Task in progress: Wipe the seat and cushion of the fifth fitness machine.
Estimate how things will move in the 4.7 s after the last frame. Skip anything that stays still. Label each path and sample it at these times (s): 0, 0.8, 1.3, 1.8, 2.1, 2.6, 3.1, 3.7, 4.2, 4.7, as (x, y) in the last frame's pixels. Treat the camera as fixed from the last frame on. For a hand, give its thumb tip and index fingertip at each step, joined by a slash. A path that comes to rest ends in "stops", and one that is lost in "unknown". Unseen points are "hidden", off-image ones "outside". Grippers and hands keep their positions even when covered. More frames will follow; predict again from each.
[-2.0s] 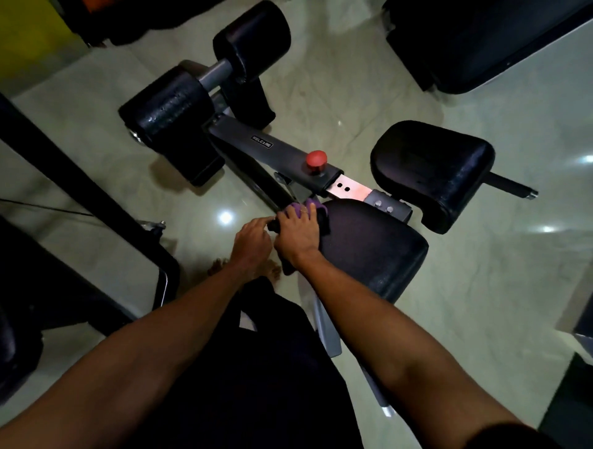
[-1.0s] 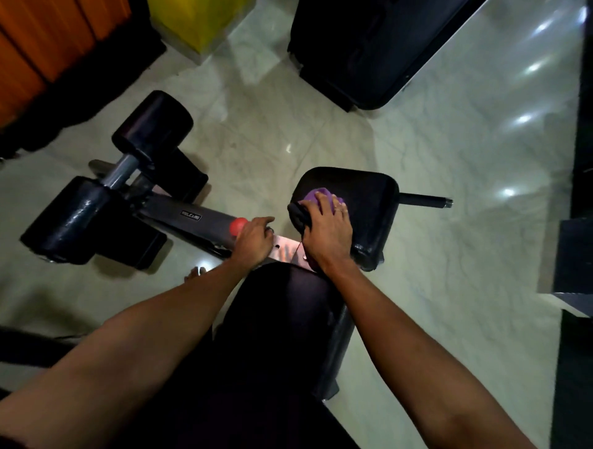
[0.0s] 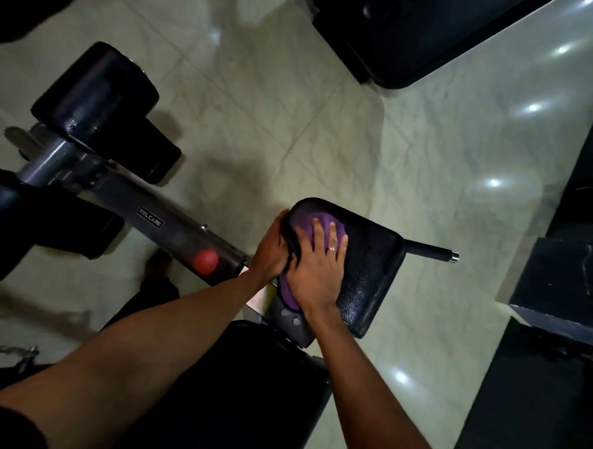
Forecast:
purple and black cleaning cloth: (310, 248) (333, 220) (341, 249) (380, 255) (368, 294) (391, 263) (377, 288) (368, 312) (388, 254) (369, 291)
left hand: (288, 227)/(287, 214) (307, 224)/(298, 203) (307, 224)/(299, 204) (317, 234)/(312, 214) (341, 241)/(345, 221) (359, 250)/(366, 225) stops
right hand: (295, 251)/(299, 227) (317, 218)/(332, 195) (318, 258)/(336, 227) (362, 257)/(387, 232) (352, 296)/(382, 270) (380, 254)/(407, 239) (397, 271)/(403, 273) (387, 301)/(388, 299) (403, 240)/(415, 236) (368, 281)/(382, 263)

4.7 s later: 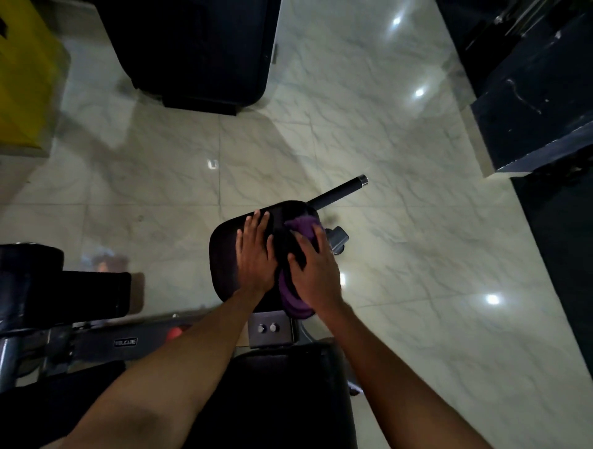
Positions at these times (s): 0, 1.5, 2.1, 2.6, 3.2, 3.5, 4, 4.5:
purple and black cleaning cloth: (298, 259) (64, 420) outside outside outside outside outside outside
left hand: (268, 233)/(262, 214) outside outside outside outside outside outside outside
right hand: (289, 252)/(293, 231) (79, 445)/(43, 425) outside outside outside outside outside outside

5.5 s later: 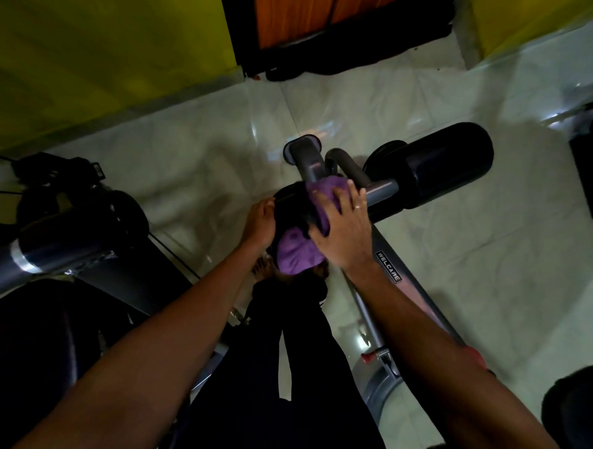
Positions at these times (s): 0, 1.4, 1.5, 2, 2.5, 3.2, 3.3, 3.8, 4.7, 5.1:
purple and black cleaning cloth: (313, 222) (330, 224) (308, 250) (331, 221) (330, 207) (328, 215) (310, 243) (324, 221) (299, 232) (324, 232)
left hand: (269, 205)/(275, 209) (271, 216)/(274, 212) (271, 204)/(274, 213) (263, 210)/(266, 215) (268, 215)/(273, 216) (266, 207)/(274, 213) (265, 199)/(272, 211) (263, 211)/(270, 210) (264, 221)/(266, 211) (263, 209)/(268, 209)
right hand: (315, 222)/(325, 191) (318, 235)/(333, 217) (290, 264)/(300, 239) (316, 231)/(340, 216) (321, 213)/(344, 193) (313, 230)/(333, 211) (291, 257)/(309, 236) (316, 232)/(344, 201) (275, 259)/(281, 221) (316, 244)/(338, 208)

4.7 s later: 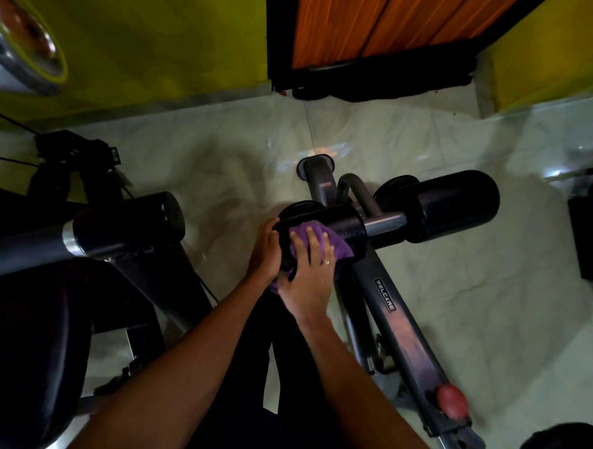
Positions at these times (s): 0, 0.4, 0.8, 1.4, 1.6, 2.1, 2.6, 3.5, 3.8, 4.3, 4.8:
purple and black cleaning cloth: (309, 250) (332, 253) (321, 241) (340, 235) (350, 236) (415, 230) (437, 212) (470, 203) (452, 225) (483, 199) (474, 195)
left hand: (275, 233)/(277, 223) (275, 221)/(279, 222) (277, 234)/(282, 226) (275, 230)/(281, 223) (285, 221)/(292, 217) (381, 201)/(383, 203) (419, 180)/(418, 187) (427, 183)/(425, 182) (419, 182)/(419, 181) (421, 190)/(421, 183) (424, 197)/(426, 185)
right hand: (281, 272)/(293, 236) (322, 264)/(348, 233) (315, 241)/(325, 212) (337, 233)/(351, 212) (352, 229)/(373, 211) (422, 228)/(452, 222) (422, 215)/(447, 198) (473, 203)/(496, 190) (456, 228)/(488, 230) (490, 208)/(515, 204) (466, 202)/(488, 185)

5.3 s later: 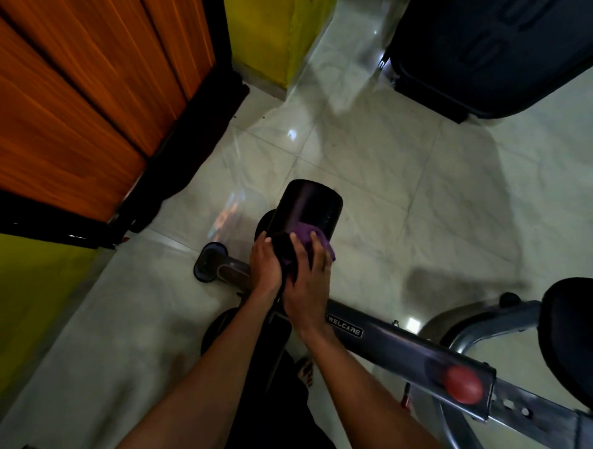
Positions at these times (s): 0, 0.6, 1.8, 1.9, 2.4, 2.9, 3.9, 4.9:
purple and black cleaning cloth: (302, 248) (307, 251) (316, 236) (311, 249) (320, 226) (319, 211) (305, 263) (314, 208)
left hand: (268, 240)/(266, 235) (268, 230)/(275, 238) (267, 227)/(273, 233) (271, 226)/(273, 233) (270, 225)/(277, 224) (274, 228)/(275, 224) (266, 236)/(266, 234) (278, 246)/(272, 231)
right hand: (291, 258)/(295, 227) (296, 263)/(306, 234) (312, 244)/(327, 216) (298, 269)/(314, 237) (321, 227)/(334, 202) (317, 210)/(319, 181) (303, 269)/(318, 242) (319, 204)/(320, 175)

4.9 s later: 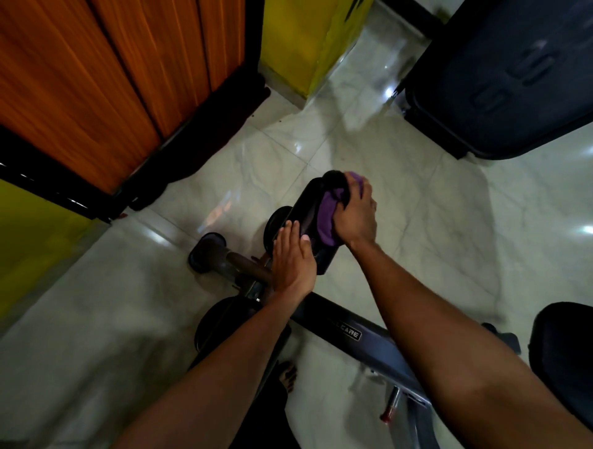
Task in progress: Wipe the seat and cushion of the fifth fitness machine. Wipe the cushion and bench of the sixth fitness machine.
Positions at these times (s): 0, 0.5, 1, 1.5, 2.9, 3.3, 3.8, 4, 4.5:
purple and black cleaning cloth: (335, 206) (317, 236) (328, 223) (383, 286) outside hidden hidden hidden hidden
left hand: (299, 235)/(293, 221) (281, 231)/(280, 221) (286, 231)/(282, 219) (351, 249)/(342, 243) outside outside unknown
right hand: (341, 202)/(347, 175) (307, 237)/(318, 210) (309, 237)/(337, 215) (385, 284)/(400, 249) outside unknown

